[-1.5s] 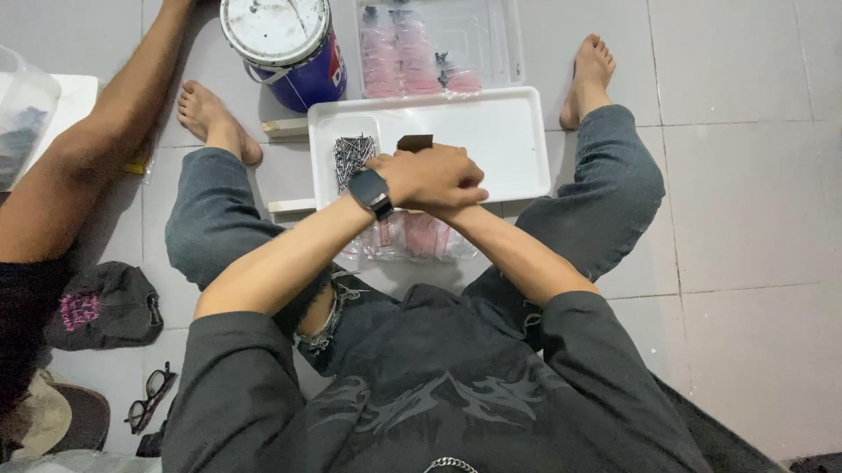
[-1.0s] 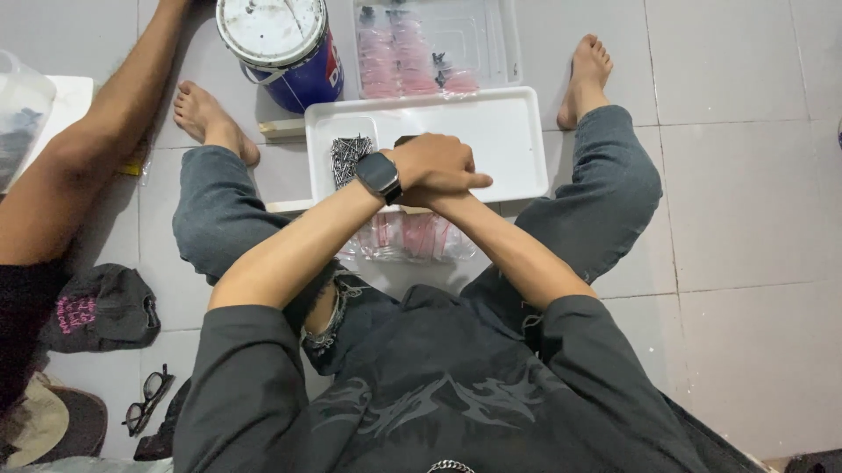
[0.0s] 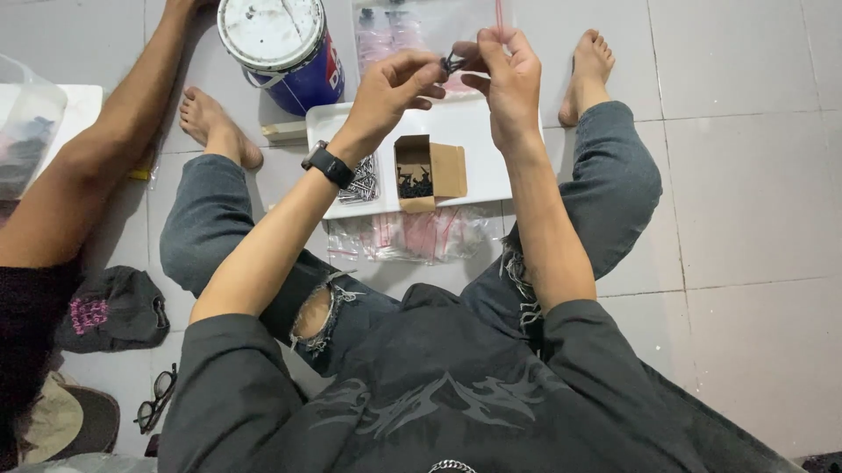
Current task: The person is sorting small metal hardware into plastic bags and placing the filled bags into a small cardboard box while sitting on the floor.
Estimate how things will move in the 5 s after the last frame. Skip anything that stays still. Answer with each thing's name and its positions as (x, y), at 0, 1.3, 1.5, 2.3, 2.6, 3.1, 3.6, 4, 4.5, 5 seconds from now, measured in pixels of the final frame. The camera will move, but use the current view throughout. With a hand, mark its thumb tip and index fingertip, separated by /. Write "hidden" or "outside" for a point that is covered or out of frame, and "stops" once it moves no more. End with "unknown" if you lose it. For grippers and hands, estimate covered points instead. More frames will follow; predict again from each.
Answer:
small clear zip bag with black screws: (471, 55) (453, 61) (452, 63) (451, 61) (448, 62) (448, 62) (442, 61) (439, 62) (431, 56) (449, 68)
left hand: (434, 75)/(443, 66) (427, 70)/(429, 69) (429, 72)/(429, 71) (433, 72)/(434, 65) (433, 76)/(432, 73) (428, 72)/(435, 66) (439, 73)/(434, 53) (429, 58)/(429, 49) (393, 31)/(401, 25) (447, 99)/(438, 59)
right hand: (486, 39)/(480, 36) (447, 67)/(456, 39) (448, 66)/(456, 40) (440, 65)/(454, 42) (443, 71)/(451, 44) (445, 67)/(455, 37) (439, 68)/(452, 35) (440, 69)/(445, 37) (462, 50)/(454, 43) (466, 46)/(461, 41)

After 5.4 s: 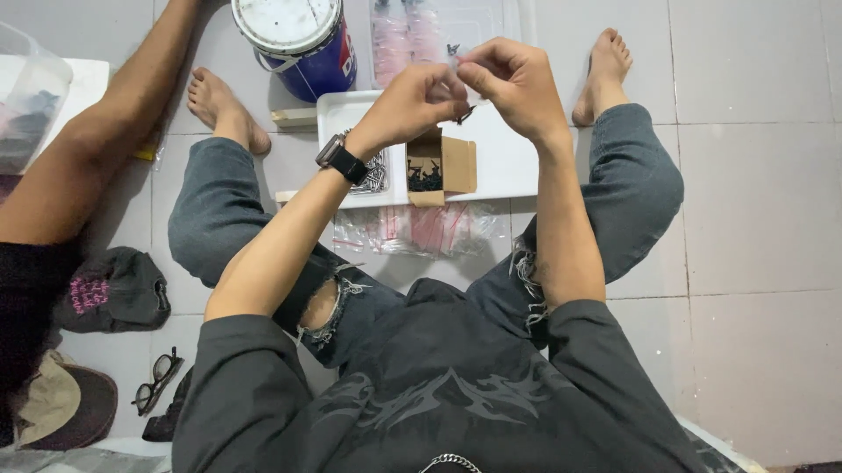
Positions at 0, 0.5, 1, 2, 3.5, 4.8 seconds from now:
small clear zip bag with black screws: (460, 92) (471, 83) (539, 59) (492, 63) (452, 42) (452, 42)
left hand: (459, 112)/(459, 105) (453, 114)/(458, 106) (423, 193)/(422, 170) (437, 224)/(434, 198) (420, 174)/(413, 157) (438, 90)/(424, 56)
right hand: (461, 73)/(461, 67) (469, 81)/(472, 64) (554, 43)/(560, 5) (509, 47)/(506, 49) (464, 218)/(467, 219) (465, 61)/(453, 70)

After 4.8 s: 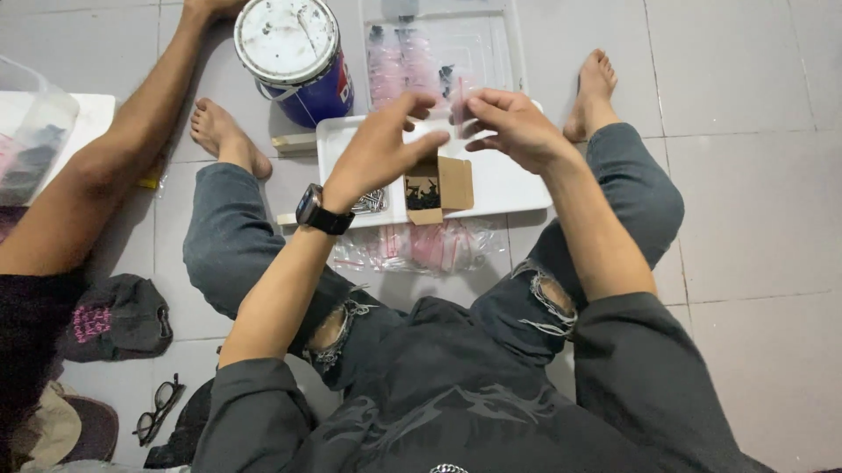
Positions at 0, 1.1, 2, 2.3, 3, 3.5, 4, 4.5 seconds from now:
small clear zip bag with red seal: (457, 108) (424, 113) (418, 114) (416, 127) (420, 132) (420, 145) (413, 145) (420, 181)
left hand: (448, 134)/(432, 99) (415, 101)/(414, 106) (404, 109)/(405, 114) (408, 106)/(404, 120) (404, 120)/(393, 137) (404, 117)/(409, 95) (392, 121)/(401, 127) (385, 156)/(396, 165)
right hand: (472, 101)/(460, 109) (434, 102)/(425, 115) (432, 99)/(432, 92) (417, 121)/(414, 117) (434, 120)/(431, 118) (431, 139)/(427, 129) (425, 141)/(420, 136) (424, 144)/(420, 149)

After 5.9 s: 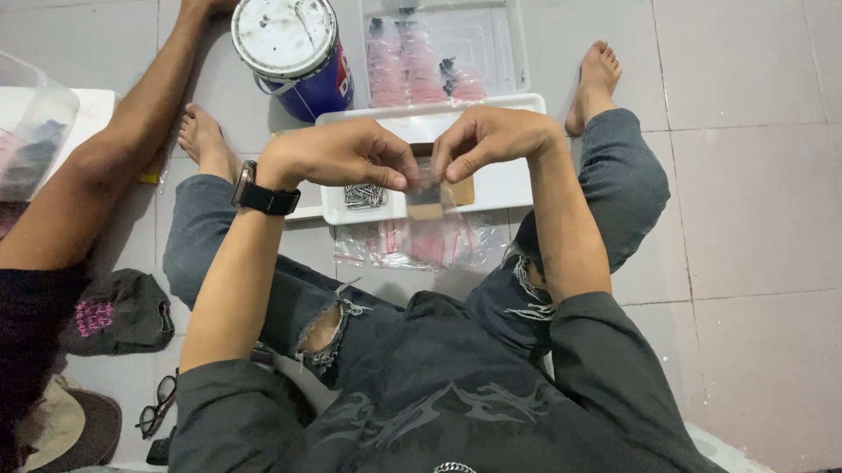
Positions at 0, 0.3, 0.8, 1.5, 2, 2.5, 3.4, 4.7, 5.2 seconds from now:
small clear zip bag with red seal: (429, 205) (425, 194) (402, 118) (372, 135) (370, 131) (384, 114) (390, 129) (400, 140) (399, 149)
left hand: (402, 185)/(409, 189) (401, 167)/(410, 171) (376, 114)/(380, 107) (359, 118)/(364, 106) (358, 121)/(359, 110) (353, 111)/(365, 108) (378, 120)/(370, 135) (370, 132)/(381, 135) (386, 157)/(393, 156)
right hand: (445, 185)/(443, 182) (447, 152)/(444, 155) (423, 95)/(417, 96) (424, 174)/(420, 171) (411, 181)/(409, 169) (413, 180)/(414, 181) (415, 102)/(411, 99) (423, 141)/(416, 137) (424, 142)/(406, 140)

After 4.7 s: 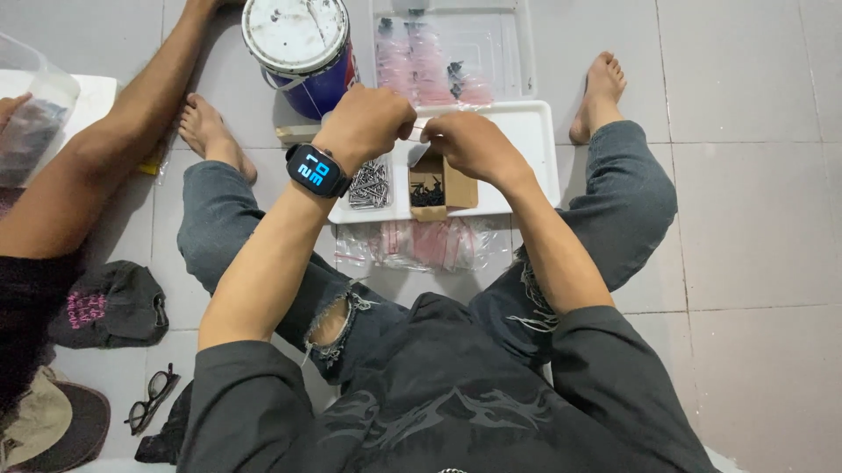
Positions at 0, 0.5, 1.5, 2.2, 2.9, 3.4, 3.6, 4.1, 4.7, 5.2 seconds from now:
small clear zip bag with red seal: (413, 142) (413, 151) (382, 154) (378, 156) (378, 156) (383, 152) (395, 149) (402, 136) (412, 137) (416, 137)
small black screw: hidden hidden hidden hidden hidden hidden hidden hidden (417, 117) (411, 154)
left hand: (384, 132)/(395, 136) (398, 158)/(405, 157) (376, 143)/(383, 147) (371, 143)/(378, 151) (373, 144)/(379, 150) (371, 137)/(381, 148) (372, 135)/(382, 148) (381, 120)/(378, 130) (395, 124)/(391, 136) (388, 120)/(387, 130)
right hand: (436, 144)/(429, 140) (438, 144)/(420, 142) (436, 181)/(429, 166) (421, 201)/(415, 183) (424, 194)/(424, 189) (421, 201)/(419, 188) (423, 201)/(422, 193) (437, 181)/(424, 181) (425, 120)/(420, 114) (436, 110)/(429, 96)

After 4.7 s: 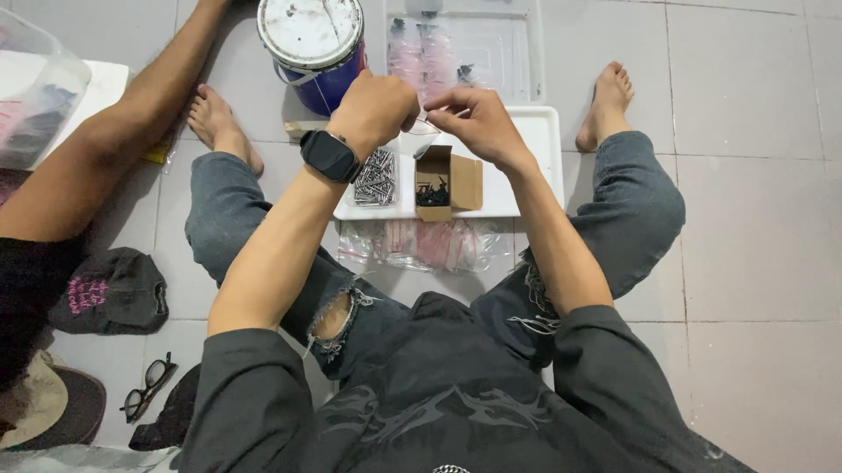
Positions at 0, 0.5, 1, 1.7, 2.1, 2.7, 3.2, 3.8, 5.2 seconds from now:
small clear zip bag with red seal: (418, 134) (422, 135) (411, 132) (397, 128) (398, 128) (397, 133) (400, 131) (399, 131) (410, 135)
small black screw: (425, 114) (417, 152) (407, 147) hidden hidden hidden hidden hidden hidden
left hand: (402, 121)/(397, 133) (395, 116)/(394, 127) (380, 117)/(390, 122) (376, 113)/(382, 118) (377, 114)/(382, 118) (378, 117)/(383, 120) (379, 117)/(384, 121) (376, 119)/(383, 123) (387, 118)/(386, 127)
right hand: (432, 118)/(427, 112) (444, 108)/(437, 94) (455, 172)/(450, 172) (430, 194)/(430, 184) (428, 195)/(433, 185) (428, 196)/(435, 187) (429, 186)/(432, 188) (427, 186)/(431, 188) (481, 131)/(476, 119)

